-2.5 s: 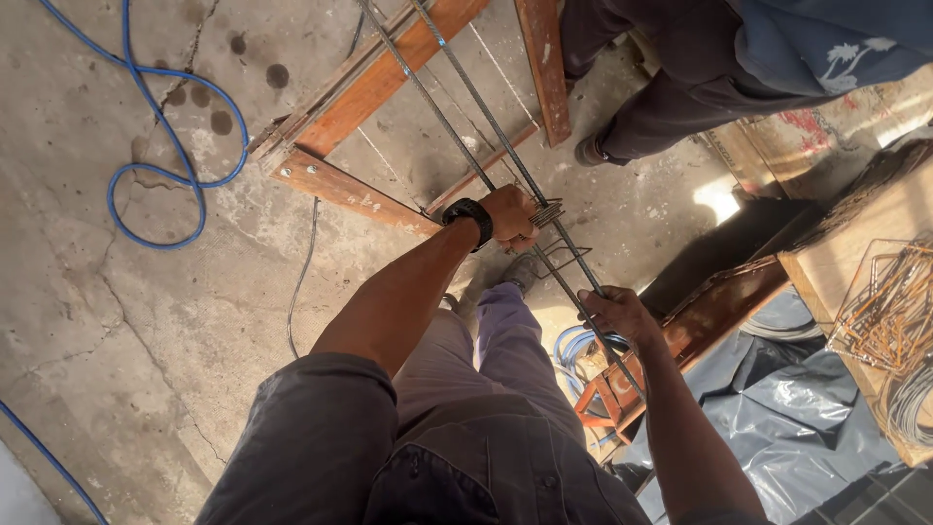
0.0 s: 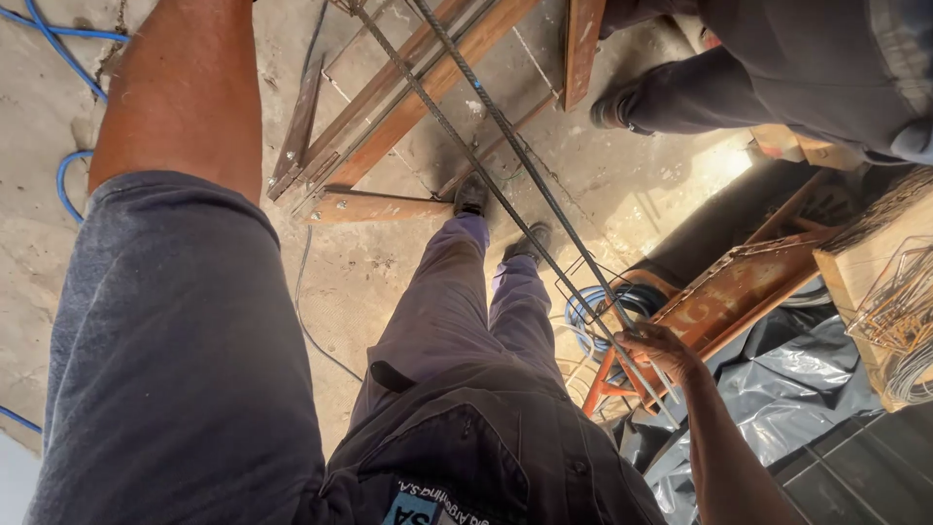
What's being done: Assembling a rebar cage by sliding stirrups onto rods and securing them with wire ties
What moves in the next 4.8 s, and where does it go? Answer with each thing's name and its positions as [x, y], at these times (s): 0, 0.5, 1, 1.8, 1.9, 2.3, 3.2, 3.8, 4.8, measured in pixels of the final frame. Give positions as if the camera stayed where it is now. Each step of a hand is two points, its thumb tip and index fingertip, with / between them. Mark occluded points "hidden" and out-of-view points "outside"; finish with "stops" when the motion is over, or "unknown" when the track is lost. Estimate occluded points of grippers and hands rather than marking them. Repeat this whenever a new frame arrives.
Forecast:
bunch of wire stirrups: hidden hidden outside outside outside outside outside outside [377, 12]
rectangular wire stirrup: [590, 293] [569, 285] [587, 287] [490, 173] [481, 154] [448, 100] [454, 93] [433, 82] [435, 88]
right hand: [614, 335]/[619, 336] [608, 299]/[617, 304] [605, 293]/[609, 297] [499, 177]/[504, 188] [485, 155]/[490, 165] [440, 94]/[448, 107] [426, 127]/[429, 132] [365, 42]/[369, 38] outside

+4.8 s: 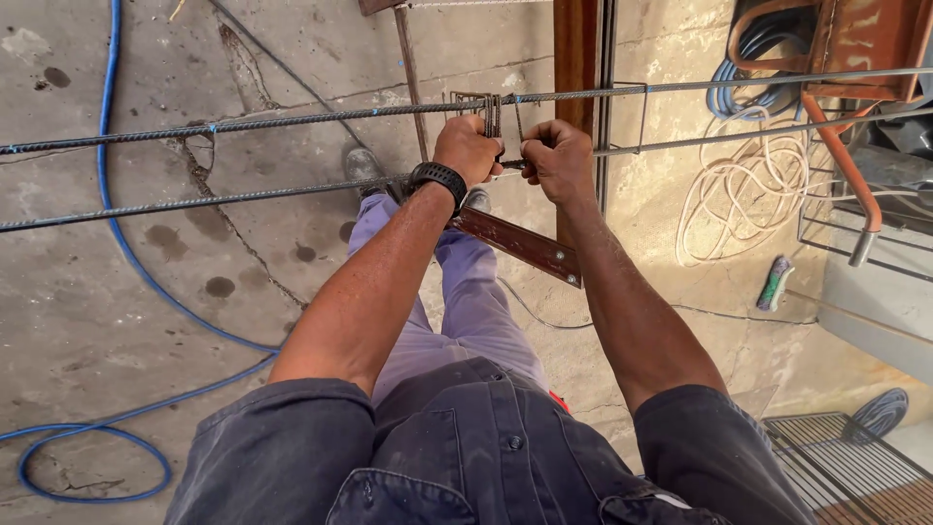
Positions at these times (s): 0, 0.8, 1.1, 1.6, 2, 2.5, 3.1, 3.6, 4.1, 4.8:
bunch of wire stirrups: [481, 120] [396, 127] [393, 138] [360, 136] [347, 147] [291, 135] [160, 151] [194, 160] [130, 170] [10, 174]
rectangular wire stirrup: [520, 128] [494, 131] stops
rectangular wire stirrup: hidden [427, 134] [419, 140] [391, 140] [403, 142] [493, 125] stops
rectangular wire stirrup: hidden hidden hidden hidden hidden [248, 178] [149, 177] [70, 183] stops
rectangular wire stirrup: hidden hidden hidden hidden hidden hidden hidden [43, 200] [10, 185] [8, 185]
left hand: [498, 140]/[490, 136] [411, 150]/[401, 142] [383, 150]/[372, 140] [348, 156]/[339, 145] [322, 162]/[319, 151] [249, 163]/[239, 153] [64, 187]/[66, 192] [90, 184]/[95, 177] outside outside
right hand: [525, 146]/[523, 138] [443, 146]/[453, 139] [410, 145]/[414, 142] [384, 146]/[385, 143] [351, 152]/[364, 145] [276, 193]/[274, 188] [201, 190]/[211, 178] [35, 215]/[36, 200] [22, 207]/[32, 198] [125, 277]/[139, 272]

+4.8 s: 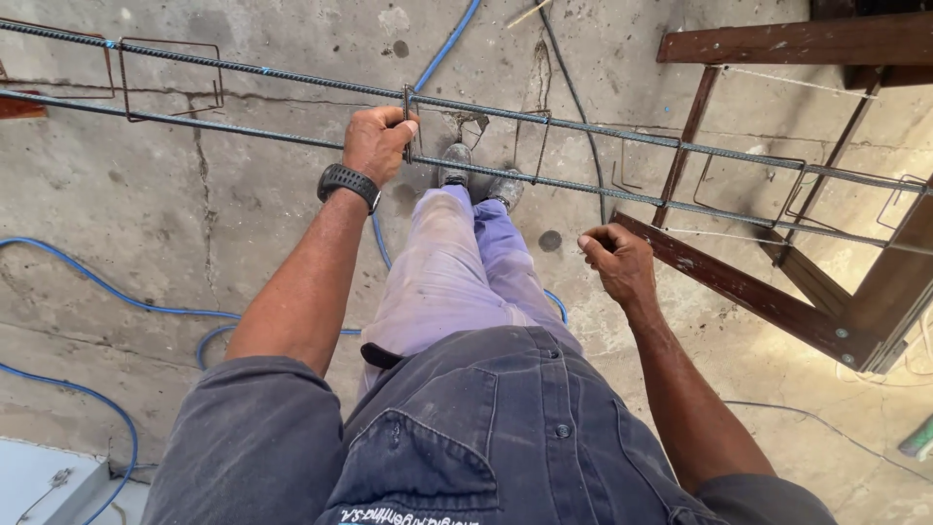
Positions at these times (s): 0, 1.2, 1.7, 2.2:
bunch of wire stirrups: [410, 124] [283, 92] hidden hidden
left hand: [411, 128]/[416, 121] [294, 102]/[298, 96] [273, 95]/[270, 89] unknown
right hand: [582, 238]/[585, 237] [590, 308]/[601, 309] [570, 349]/[571, 350] [565, 408]/[562, 412]

